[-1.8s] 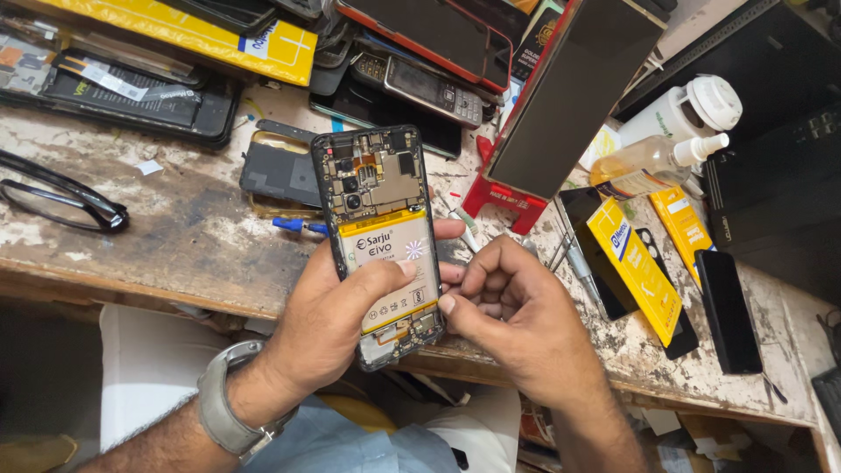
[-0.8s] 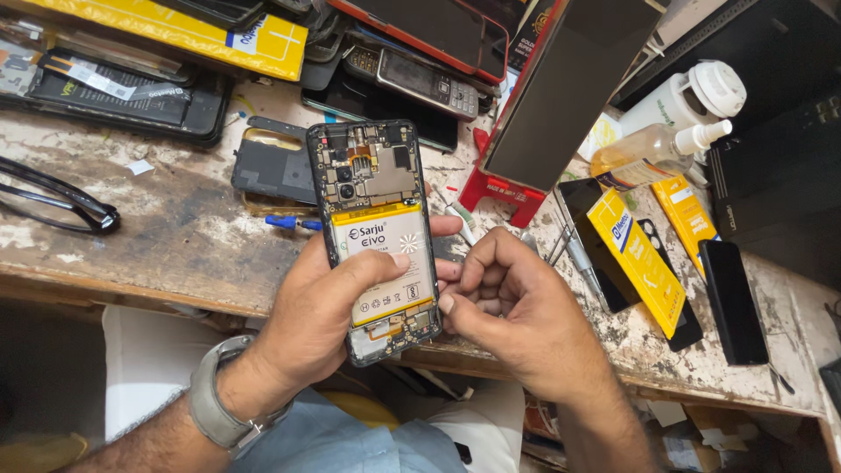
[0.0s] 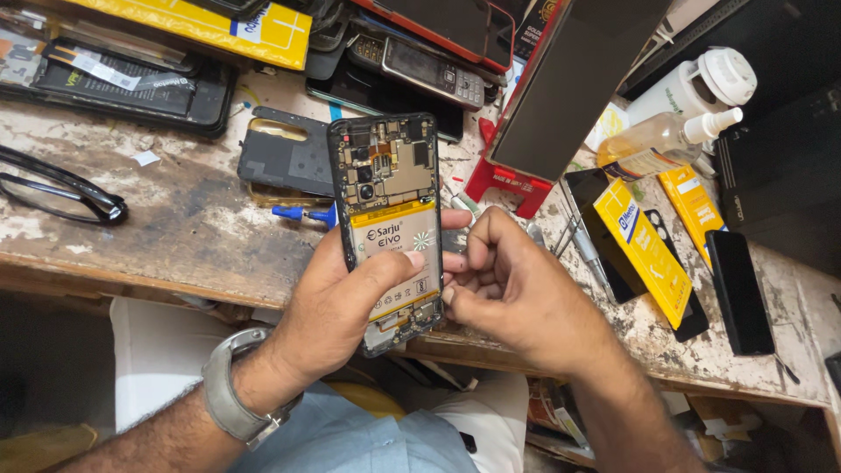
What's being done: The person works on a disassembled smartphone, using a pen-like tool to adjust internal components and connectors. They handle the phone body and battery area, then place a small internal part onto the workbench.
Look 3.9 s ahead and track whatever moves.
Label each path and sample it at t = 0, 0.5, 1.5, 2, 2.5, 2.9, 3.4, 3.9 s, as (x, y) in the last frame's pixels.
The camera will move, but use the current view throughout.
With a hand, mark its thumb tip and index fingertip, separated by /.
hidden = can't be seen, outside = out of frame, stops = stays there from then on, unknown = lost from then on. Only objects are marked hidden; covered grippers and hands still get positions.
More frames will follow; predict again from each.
opened smartphone with exposed battery: (386, 234) (390, 231) (367, 233) (395, 302) (448, 430) (467, 426) (458, 429) (455, 430)
left hand: (408, 255)/(446, 211) (403, 248)/(442, 201) (386, 247)/(401, 173) (437, 352)/(410, 257) (414, 384)/(442, 389) (485, 380)/(485, 366) (461, 368)/(466, 348) (461, 366)/(473, 359)
right hand: (452, 295)/(474, 268) (465, 317)/(478, 281) (453, 331)/(471, 282) (462, 371)/(500, 291) (521, 397)/(524, 337) (506, 377)/(515, 333) (498, 354)/(512, 346) (493, 356)/(502, 347)

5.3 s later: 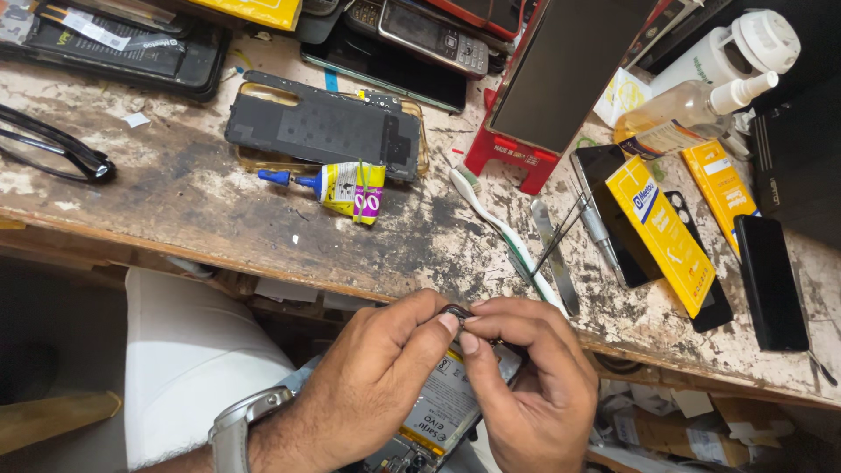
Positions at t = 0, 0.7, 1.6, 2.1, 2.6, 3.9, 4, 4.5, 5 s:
opened smartphone with exposed battery: (434, 402) (435, 391) (433, 388) stops
left hand: (445, 320)/(424, 351) (442, 318)/(437, 335) (439, 320)/(436, 320) (439, 319)/(433, 321) (435, 315)/(429, 321) (432, 320)/(441, 317) (432, 320)/(442, 317) (421, 318)/(440, 312) (424, 317)/(440, 300)
right hand: (467, 339)/(479, 324) (467, 338)/(495, 319) (457, 334)/(482, 306) (454, 331)/(477, 304) (452, 331)/(474, 302) (454, 317)/(474, 291) (453, 317)/(473, 291) (451, 319)/(471, 292) (452, 317)/(459, 303)

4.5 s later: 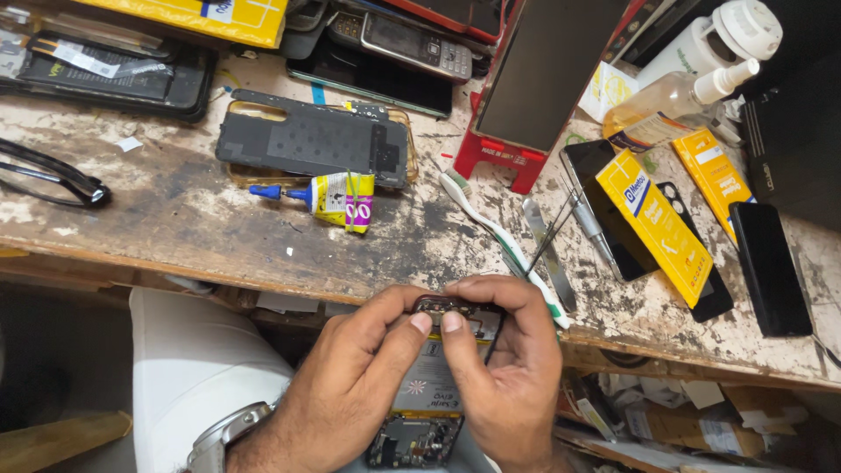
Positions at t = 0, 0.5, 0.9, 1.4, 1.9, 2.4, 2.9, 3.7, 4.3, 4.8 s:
opened smartphone with exposed battery: (434, 388) (429, 388) (427, 391) (425, 394) (420, 396) (433, 389) (438, 381) (440, 380) (448, 378) (448, 377)
left hand: (419, 320)/(439, 314) (422, 319)/(438, 301) (424, 318)/(435, 315) (422, 316)/(434, 329) (418, 315)/(419, 326) (428, 320)/(437, 319) (431, 329)/(439, 318) (432, 323)/(434, 320) (444, 331)/(443, 321) (442, 333)/(445, 319)
right hand: (449, 320)/(467, 292) (451, 318)/(457, 304) (453, 317)/(459, 308) (449, 322)/(457, 313) (440, 328)/(449, 320) (451, 329)/(476, 310) (456, 331)/(489, 308) (455, 330)/(477, 302) (461, 333)/(484, 303) (462, 337)/(488, 300)

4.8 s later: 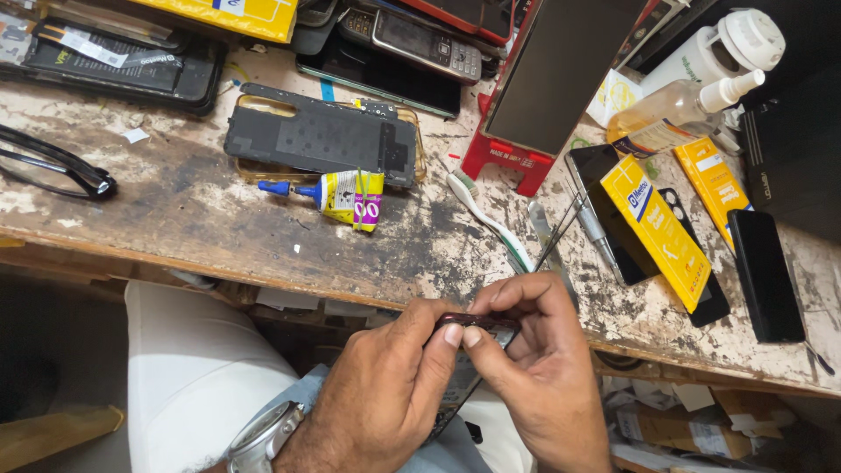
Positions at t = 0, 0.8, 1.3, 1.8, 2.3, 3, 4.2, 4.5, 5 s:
opened smartphone with exposed battery: (456, 378) (451, 384) (448, 386) (443, 381) (436, 372) (446, 379) (471, 341) (430, 333) (419, 347)
left hand: (452, 334)/(454, 321) (446, 339)/(444, 325) (441, 340)/(443, 328) (433, 336)/(437, 322) (427, 317)/(434, 310) (437, 319)/(458, 305) (439, 367)/(455, 306) (393, 355)/(424, 290) (390, 362)/(421, 299)
right hand: (470, 338)/(497, 302) (459, 343)/(490, 311) (455, 344)/(487, 310) (447, 338)/(480, 310) (449, 323)/(474, 287) (469, 317)/(485, 273) (512, 277)/(534, 243) (506, 292)/(510, 250) (488, 302)/(492, 275)

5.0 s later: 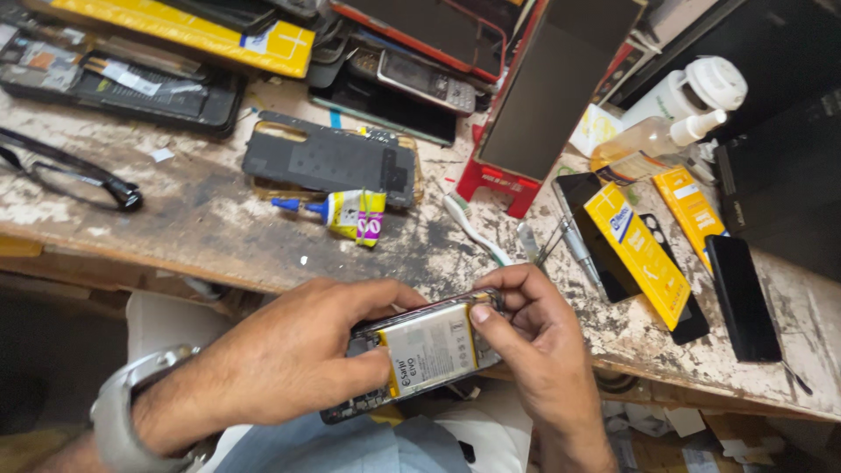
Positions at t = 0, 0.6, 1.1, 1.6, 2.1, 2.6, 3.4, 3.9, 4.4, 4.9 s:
opened smartphone with exposed battery: (414, 352) (397, 296) (390, 332) (385, 340) (371, 339) (365, 345) (355, 332) (236, 284) (227, 251) (188, 260)
dark gray phone back cover: (328, 159) (328, 159) (328, 159) (328, 159) (328, 159) (328, 159) (328, 159) (328, 159) (328, 159) (282, 92)
left hand: (387, 363)/(417, 307) (375, 287)/(384, 258) (390, 316)/(411, 275) (387, 321)/(406, 285) (374, 320)/(390, 293) (363, 339)/(377, 311) (338, 353)/(352, 279) (228, 291)/(229, 226) (216, 257)/(217, 189) (179, 275)/(172, 205)
right hand: (479, 312)/(483, 288) (478, 321)/(484, 306) (445, 308)/(448, 262) (429, 307)/(425, 276) (409, 307)/(414, 276) (402, 333)/(406, 291) (389, 306)/(404, 288) (468, 251)/(473, 238) (401, 206)/(403, 180) (416, 181)/(420, 170)

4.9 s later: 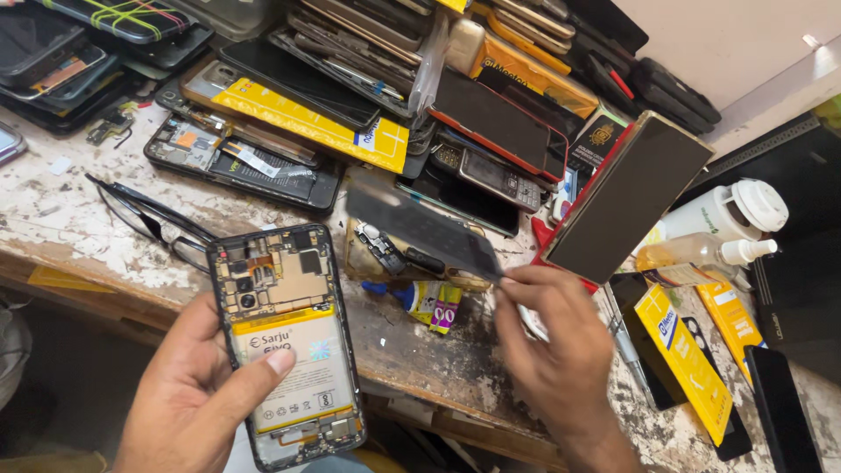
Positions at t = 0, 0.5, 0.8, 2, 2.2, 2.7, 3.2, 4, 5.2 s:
opened smartphone with exposed battery: (288, 346) (328, 340) (390, 349) (310, 367) (310, 365) (326, 366) (322, 367) (331, 375) (414, 431)
dark gray phone back cover: (424, 229) (629, 373) (642, 382) stops
yellow glue tube with blue nozzle: (424, 301) (424, 301) (424, 301) (423, 300) (407, 314) stops
small black oblong phone part: (423, 260) (423, 260) (423, 260) (423, 260) (423, 260) (422, 259) (420, 254) (449, 248) (447, 359)
left hand: (280, 361)/(279, 290) (326, 353)/(322, 291) (389, 354)/(391, 302) (306, 376)/(301, 308) (307, 372)/(303, 310) (321, 372)/(324, 314) (318, 373)/(320, 309) (327, 380)/(330, 315) (417, 413)/(427, 364)
right hand: (504, 295)/(513, 288) (687, 419)/(697, 411) (666, 425)/(677, 420) (438, 323)/(450, 271) (420, 335)/(435, 292) (435, 273)/(441, 252) (433, 268)/(433, 248) (465, 246)/(467, 232) (480, 345)/(463, 324)

